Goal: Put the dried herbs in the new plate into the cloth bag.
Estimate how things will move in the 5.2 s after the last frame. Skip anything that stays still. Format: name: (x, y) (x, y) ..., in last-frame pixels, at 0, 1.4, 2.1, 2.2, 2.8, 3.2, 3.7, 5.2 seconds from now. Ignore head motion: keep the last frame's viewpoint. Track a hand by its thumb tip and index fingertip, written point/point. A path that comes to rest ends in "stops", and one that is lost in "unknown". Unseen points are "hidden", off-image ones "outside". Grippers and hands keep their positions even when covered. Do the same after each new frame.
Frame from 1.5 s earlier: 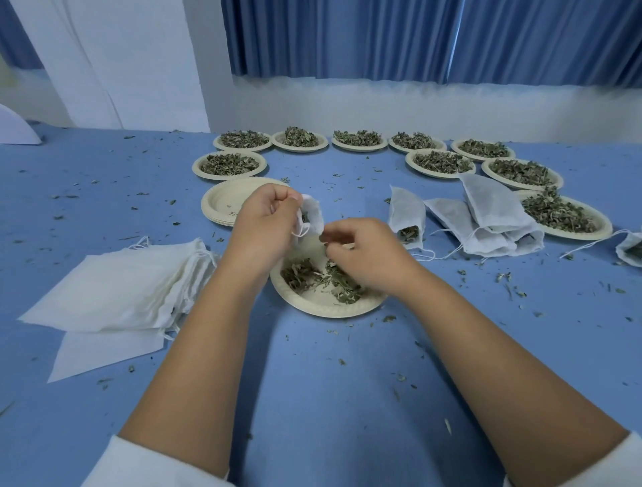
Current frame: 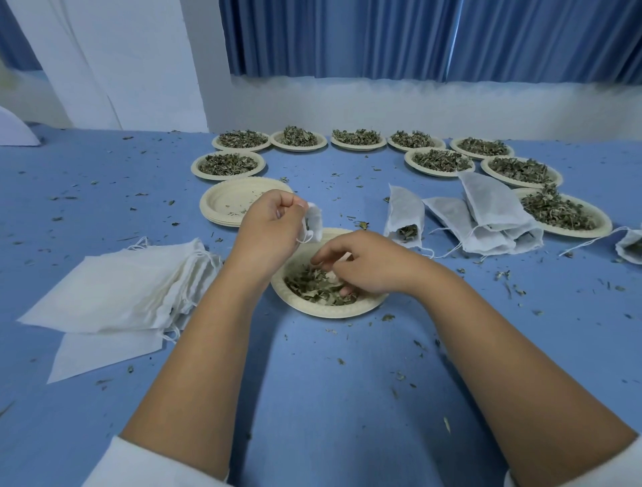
white drawstring cloth bag: (311, 222) (311, 222) (319, 240) (322, 243) (327, 241) (328, 239) (325, 226) (321, 239)
pinch of dried herbs: (317, 284) (327, 288) (337, 241) (341, 252) (334, 236) hidden hidden hidden
left hand: (300, 202)/(306, 208) (299, 205)/(306, 208) (320, 212)/(325, 216) (323, 216)/(327, 220) (329, 218)/(332, 225) (329, 214)/(336, 219) (319, 204)/(325, 209) (322, 210)/(329, 214)
right hand: (338, 263)/(310, 265) (309, 285)/(302, 282) (326, 235)/(331, 228) (322, 241)/(330, 233) (333, 230)/(341, 227) (325, 233)/(343, 226) (322, 221)/(323, 229) (326, 234)/(330, 227)

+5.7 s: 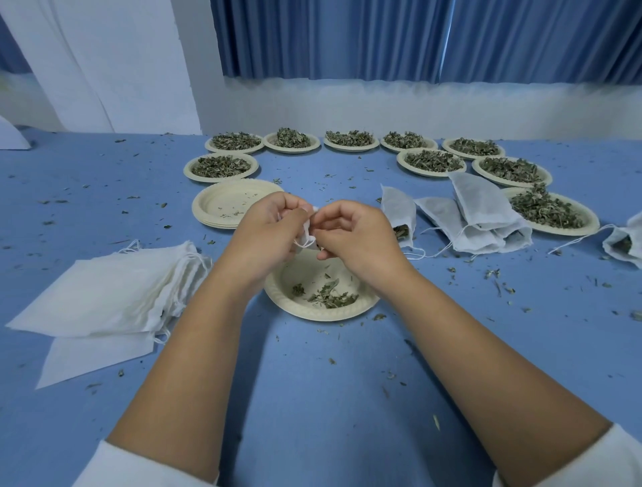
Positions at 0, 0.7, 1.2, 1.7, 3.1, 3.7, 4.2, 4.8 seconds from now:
white drawstring cloth bag: (307, 232) (312, 221) (318, 223) (305, 216) (304, 215) (311, 230) (309, 221) (307, 219)
pinch of dried herbs: (333, 297) (333, 297) (333, 297) (311, 296) (324, 244) (319, 221) (313, 219) hidden
left hand: (310, 208)/(314, 213) (308, 203)/(312, 210) (303, 203)/(307, 208) (283, 191)/(288, 197) (281, 192)/(287, 197) (308, 204)/(314, 209) (302, 198)/(306, 204) (294, 197)/(301, 200)
right hand: (314, 235)/(310, 226) (315, 216)/(326, 216) (332, 219)/(327, 219) (319, 275)/(303, 279) (321, 249)/(315, 236) (314, 229)/(319, 214) (330, 222)/(313, 205) (330, 218)/(314, 209)

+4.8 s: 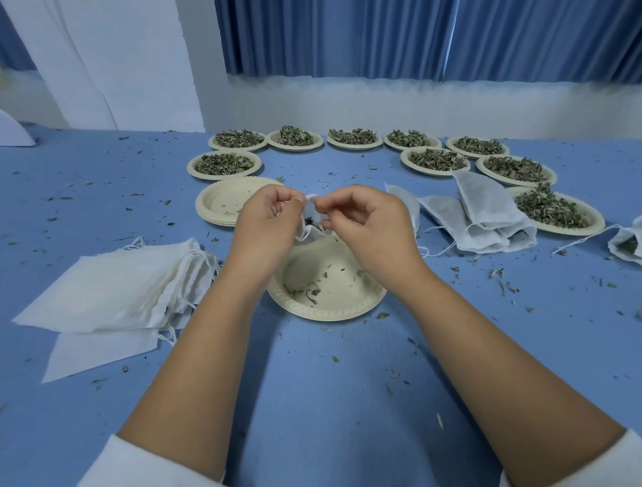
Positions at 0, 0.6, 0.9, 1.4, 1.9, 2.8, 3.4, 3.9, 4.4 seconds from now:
white drawstring cloth bag: (311, 217) (305, 211) (306, 212) (313, 216) (311, 212) (317, 219) (321, 227) (334, 234) (329, 224)
left hand: (298, 195)/(305, 197) (283, 191)/(290, 194) (285, 192)/(292, 195) (293, 196)/(300, 198) (290, 191)/(297, 195) (300, 194)/(308, 198) (309, 204)/(318, 208) (330, 213)/(335, 218) (319, 204)/(326, 209)
right hand: (334, 216)/(319, 207) (299, 301)/(294, 275) (315, 284)/(290, 283) (331, 214)/(333, 201) (324, 220)/(331, 212) (327, 213)/(332, 216) (332, 217)/(329, 235) (338, 248)/(341, 266) (329, 235)/(330, 237)

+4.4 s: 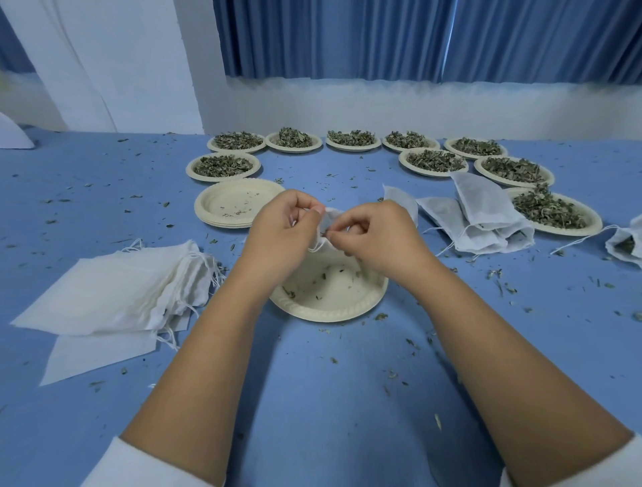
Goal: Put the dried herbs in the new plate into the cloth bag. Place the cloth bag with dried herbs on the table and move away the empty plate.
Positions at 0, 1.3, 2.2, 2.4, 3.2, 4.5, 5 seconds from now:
white drawstring cloth bag: (327, 226) (330, 226) (429, 199) stops
beige paper plate: (327, 278) (327, 278) (327, 278) (327, 278) (310, 261) (245, 200) (237, 199)
left hand: (317, 206)/(324, 211) (315, 197)/(320, 202) (318, 214)/(323, 208) (312, 215)/(318, 211) (257, 235)/(257, 237) (199, 205)/(187, 198) unknown
right hand: (327, 237)/(328, 239) (331, 203)/(326, 234) (442, 207)/(452, 215) (447, 198)/(461, 213) (359, 244)/(364, 262) (252, 167)/(252, 168) (250, 169)/(245, 169)

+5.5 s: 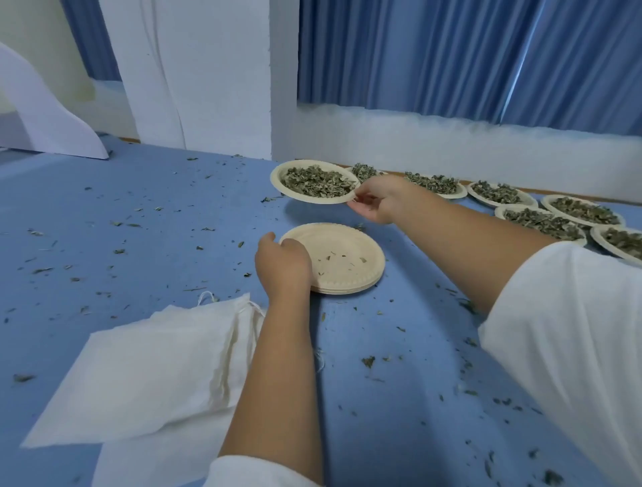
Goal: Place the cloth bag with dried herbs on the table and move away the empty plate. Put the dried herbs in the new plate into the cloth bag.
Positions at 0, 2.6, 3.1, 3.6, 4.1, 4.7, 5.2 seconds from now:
beige paper plate: (316, 182) (463, 408) stops
white drawstring cloth bag: (140, 372) (361, 171) (414, 266) (447, 288) (429, 302) (454, 305) (448, 295)
clump of dried herbs: (317, 181) (450, 389) (450, 389) (450, 389) (450, 389) (447, 383) (459, 369)
right hand: (355, 196)/(353, 192) (390, 238)/(393, 250) (433, 306)/(446, 315) (466, 306)/(459, 322) (450, 335)/(464, 371) (446, 420)/(440, 371) (464, 382)/(461, 355)

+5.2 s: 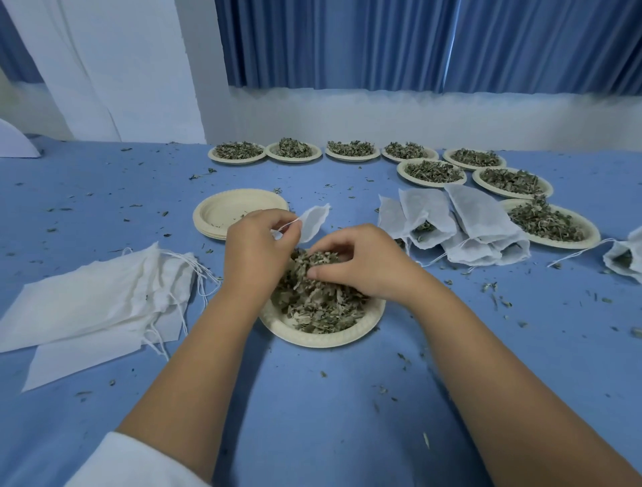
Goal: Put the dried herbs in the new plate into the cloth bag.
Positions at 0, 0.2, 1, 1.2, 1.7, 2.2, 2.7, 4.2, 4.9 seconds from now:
white drawstring cloth bag: (312, 222) (309, 217) (300, 240) (302, 231) (311, 228) (307, 232) (309, 232) (308, 230) (313, 240)
clump of dried herbs: (317, 272) (322, 248) (325, 239) (320, 249) (322, 251) (316, 254) (316, 256) (314, 254) (321, 255)
left hand: (294, 219)/(298, 218) (292, 220)/(293, 213) (298, 228)/(300, 227) (296, 223)/(301, 228) (314, 226)/(316, 232) (308, 230)/(315, 234) (313, 229)/(317, 232) (309, 225)/(314, 227) (311, 238)/(312, 241)
right hand: (304, 273)/(304, 256) (315, 246)/(316, 230) (326, 233)/(329, 217) (317, 245)/(321, 230) (319, 252)/(332, 242) (315, 247)/(316, 236) (313, 248)/(316, 237) (312, 247)/(314, 248) (318, 253)/(329, 247)

